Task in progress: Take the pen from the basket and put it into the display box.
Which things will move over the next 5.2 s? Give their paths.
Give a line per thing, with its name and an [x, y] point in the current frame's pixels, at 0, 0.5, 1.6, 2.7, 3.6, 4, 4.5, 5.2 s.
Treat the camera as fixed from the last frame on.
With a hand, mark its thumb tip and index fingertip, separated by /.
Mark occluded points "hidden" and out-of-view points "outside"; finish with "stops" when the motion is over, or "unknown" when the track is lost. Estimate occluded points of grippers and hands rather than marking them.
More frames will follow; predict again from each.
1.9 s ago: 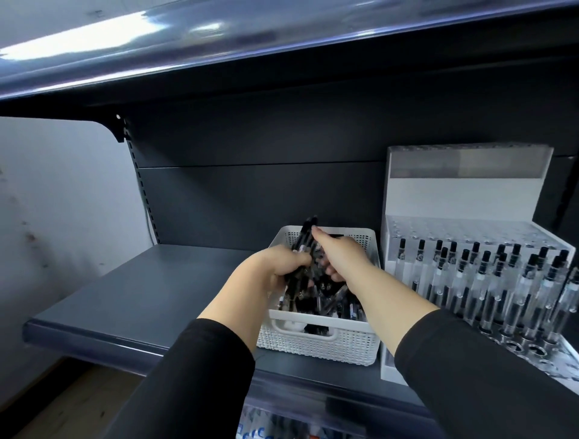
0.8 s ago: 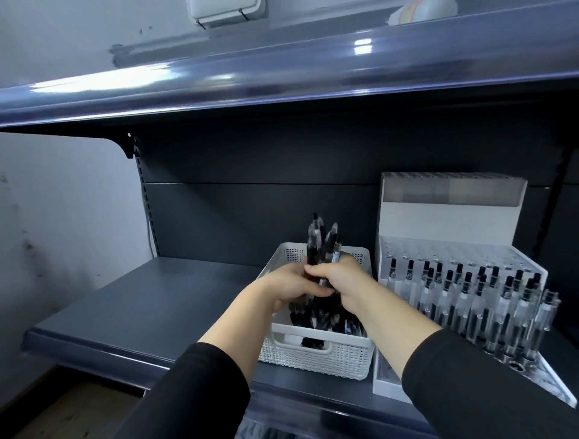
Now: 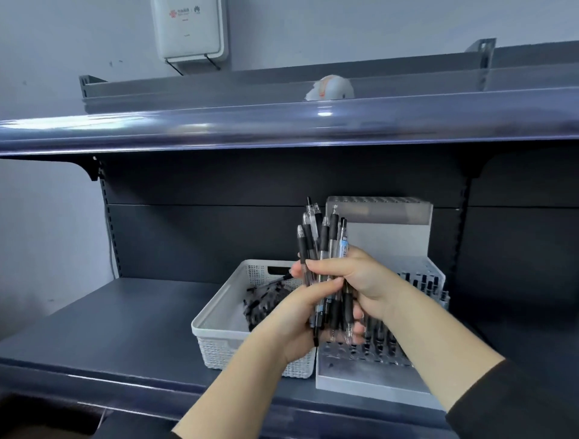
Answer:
bunch of black and clear pens: [324, 272] [353, 296] [364, 319] [348, 325] [349, 332] [343, 334] [340, 323] [322, 294]
clear pen with black grip: hidden hidden hidden [324, 302] [329, 312] [321, 313] [319, 255] [349, 283]
left hand: [351, 281]/[362, 299] [386, 306]/[391, 319] [409, 352]/[412, 343] [373, 342]/[373, 357] [376, 342]/[370, 355] [369, 339]/[368, 357] [356, 332]/[357, 325] [340, 289]/[355, 291]
right hand: [300, 260]/[300, 267] [337, 280]/[336, 275] [345, 268]/[355, 277] [327, 256]/[330, 262] [307, 292]/[320, 284] [301, 285]/[307, 288] [324, 210]/[326, 218] [371, 298]/[370, 290]

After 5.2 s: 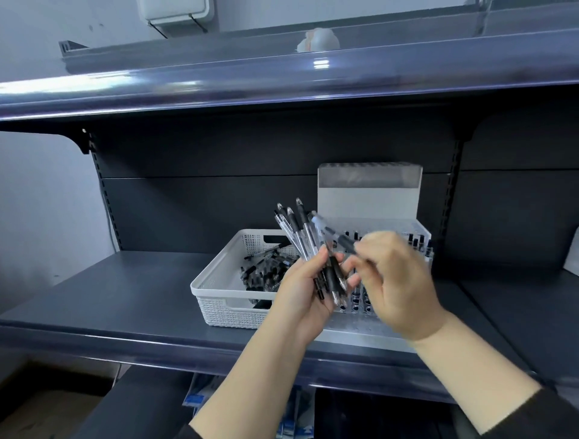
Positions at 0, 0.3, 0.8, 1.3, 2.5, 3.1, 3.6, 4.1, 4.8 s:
bunch of black and clear pens: [313, 253] [307, 254] [308, 254] [329, 269] [305, 263] [305, 265] [328, 280] [339, 300] [299, 277]
clear pen with black grip: [337, 237] [326, 247] hidden hidden hidden hidden hidden hidden hidden
clear pen with black grip: hidden hidden hidden hidden hidden [294, 248] [319, 254] [346, 216] [320, 267]
clear pen with black grip: hidden hidden hidden hidden [277, 245] [282, 248] [307, 252] [318, 266] [279, 261]
left hand: [331, 248]/[344, 250] [321, 250]/[337, 249] [335, 251]/[340, 255] [353, 280]/[349, 272] [316, 254]/[334, 251] [341, 269]/[335, 265] [356, 290]/[352, 279] [366, 306]/[360, 292] [314, 257]/[328, 263]
right hand: [357, 250]/[356, 243] [341, 273]/[343, 267] [328, 297]/[334, 290] [324, 197]/[323, 184] [325, 286]/[323, 269] [322, 294]/[326, 282] [318, 212]/[322, 199] [346, 156]/[342, 168] [325, 273]/[321, 265]

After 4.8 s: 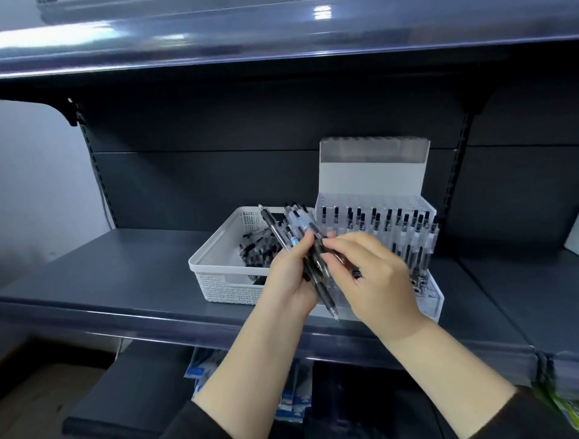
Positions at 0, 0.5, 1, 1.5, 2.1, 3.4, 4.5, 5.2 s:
bunch of black and clear pens: [300, 252] [292, 243] [303, 230] [319, 246] [325, 255] [331, 243] [305, 233] [333, 257]
clear pen with black grip: [324, 241] [306, 229] hidden hidden hidden hidden hidden hidden
clear pen with black grip: [280, 235] [269, 229] [281, 224] [300, 232] [308, 185] hidden hidden hidden
clear pen with black grip: hidden hidden hidden hidden hidden [383, 223] [324, 223] hidden
left hand: [317, 232]/[331, 238] [309, 219]/[316, 225] [334, 229]/[326, 232] [346, 235]/[339, 231] [346, 241]/[341, 239] [358, 242]/[346, 237] [331, 222]/[335, 228] [364, 253]/[362, 248]
right hand: [329, 247]/[324, 239] [317, 237]/[310, 239] [318, 250]/[320, 217] [274, 194]/[294, 196] [315, 137]/[318, 159] [381, 237]/[375, 220] [326, 233]/[323, 214] [326, 212]/[341, 201]

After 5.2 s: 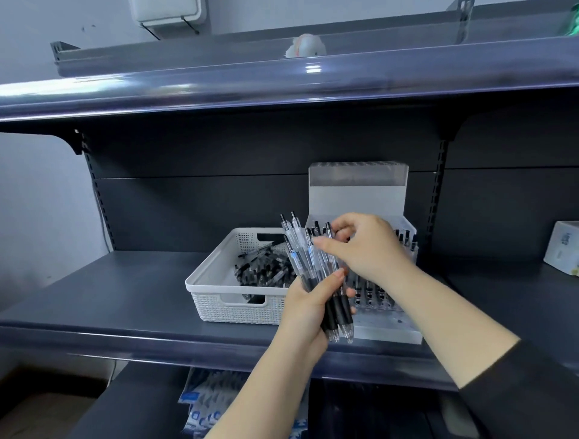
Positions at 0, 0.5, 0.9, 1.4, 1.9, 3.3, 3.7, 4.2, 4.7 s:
bunch of black and clear pens: [319, 276] [294, 283] [275, 283] [275, 282] [276, 283] [277, 284] [281, 283] [273, 284] [261, 282]
clear pen with black grip: [337, 262] [345, 259] [348, 229] [321, 248] [320, 259] [322, 264] stops
clear pen with black grip: hidden hidden hidden hidden hidden hidden [301, 285] [304, 273] [313, 233]
left hand: [347, 272]/[346, 267] [325, 275]/[323, 274] [302, 275]/[301, 274] [301, 273]/[301, 272] [302, 272]/[302, 273] [304, 276]/[303, 276] [309, 274]/[311, 269] [300, 276]/[298, 269] [289, 277]/[287, 273]
right hand: [312, 234]/[326, 223] [351, 219]/[350, 217] [358, 195]/[364, 185] [314, 218]/[320, 203] [312, 225]/[317, 219] [311, 222]/[319, 214] [284, 251]/[297, 251] [302, 234]/[302, 240] [318, 197]/[326, 189]

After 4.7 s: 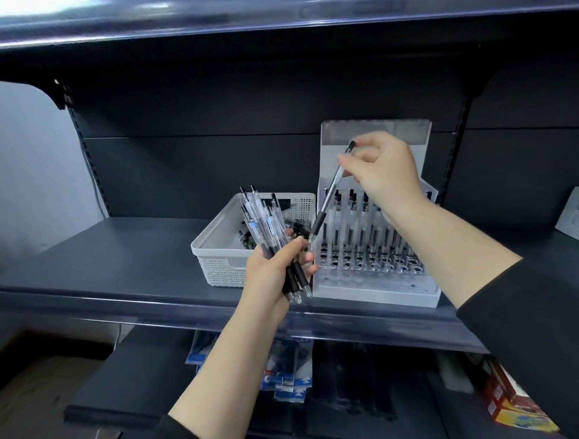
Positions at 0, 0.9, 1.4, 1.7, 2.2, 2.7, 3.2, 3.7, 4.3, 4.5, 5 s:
bunch of black and clear pens: [274, 244] [276, 244] [274, 246] [275, 246] [289, 247] [387, 269] [404, 271] [370, 262] [361, 260] [355, 259] [362, 261]
clear pen with black grip: [331, 192] [327, 208] [324, 227] stops
clear pen with black grip: hidden hidden hidden hidden hidden hidden hidden [397, 277] [392, 273] [427, 254] [459, 212]
left hand: [304, 239]/[301, 236] [306, 240]/[300, 234] [304, 240]/[299, 236] [304, 240]/[299, 236] [320, 243]/[314, 236] [422, 274]/[419, 266] [437, 277]/[437, 271] [402, 252]/[400, 252] [387, 251]/[393, 257] [385, 254]/[385, 253] [393, 255]/[393, 254]
right hand: [337, 152]/[346, 143] [319, 180]/[322, 166] [316, 195]/[318, 190] [312, 199]/[318, 193] [318, 203]/[320, 175] [391, 246]/[403, 234] [407, 248]/[411, 253] [393, 277]/[413, 272] [391, 289]/[402, 266] [412, 278]/[409, 246] [438, 220]/[446, 227]

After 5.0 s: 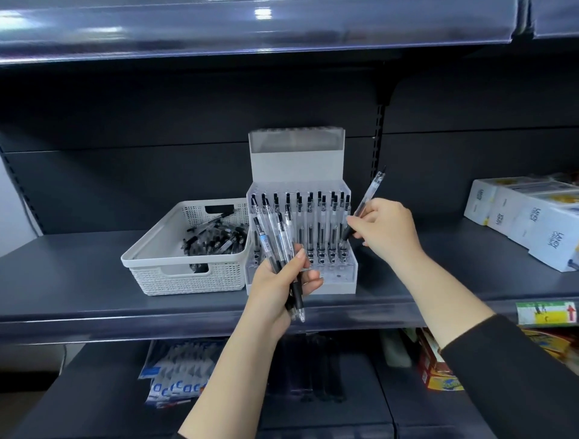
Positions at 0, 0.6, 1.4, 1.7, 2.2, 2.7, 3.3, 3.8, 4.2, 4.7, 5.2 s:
bunch of black and clear pens: [280, 258] [282, 260] [281, 259] [285, 259] [293, 263] [296, 264] [281, 267] stops
clear pen with black grip: [362, 208] [347, 237] [346, 237] [346, 237] [344, 244] [344, 244] [344, 244] [344, 244] hidden hidden hidden
clear pen with black grip: hidden hidden hidden hidden hidden [312, 257] [344, 216] [343, 227] [339, 233] [332, 235] [332, 236]
left hand: [306, 250]/[307, 249] [307, 253]/[306, 249] [306, 253]/[307, 247] [310, 252]/[310, 247] [320, 255]/[319, 251] [325, 257]/[330, 251] [309, 261]/[307, 253] [307, 262]/[304, 254] stops
right hand: [348, 216]/[354, 222] [340, 242]/[349, 250] [337, 227]/[356, 231] [336, 231]/[353, 237] [319, 210]/[346, 200] [302, 226]/[305, 232] [348, 199]/[351, 198] [345, 208]/[347, 207] [345, 219]/[352, 230] [344, 219]/[341, 194] [335, 221]/[341, 194]

